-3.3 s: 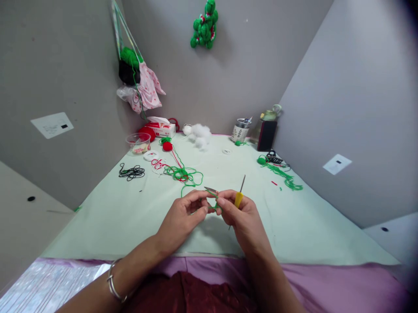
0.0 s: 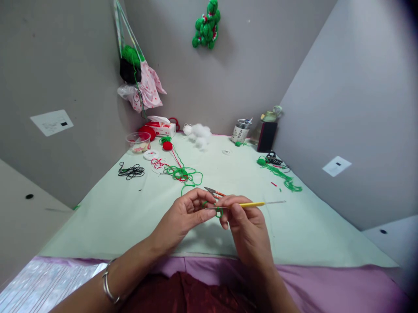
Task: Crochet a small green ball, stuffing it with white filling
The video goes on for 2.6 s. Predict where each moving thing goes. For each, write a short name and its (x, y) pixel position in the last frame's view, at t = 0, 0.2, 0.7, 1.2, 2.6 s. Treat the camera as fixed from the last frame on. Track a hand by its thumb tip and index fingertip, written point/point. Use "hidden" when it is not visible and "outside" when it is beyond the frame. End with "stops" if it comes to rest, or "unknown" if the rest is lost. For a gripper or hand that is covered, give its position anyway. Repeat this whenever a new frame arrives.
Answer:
yellow-handled crochet hook: (250, 204) (248, 200) (250, 199) (256, 205) (258, 208)
left hand: (218, 210)/(215, 204) (208, 205)/(207, 195) (208, 208)/(200, 214) (226, 220)/(217, 226) (186, 174)/(204, 194)

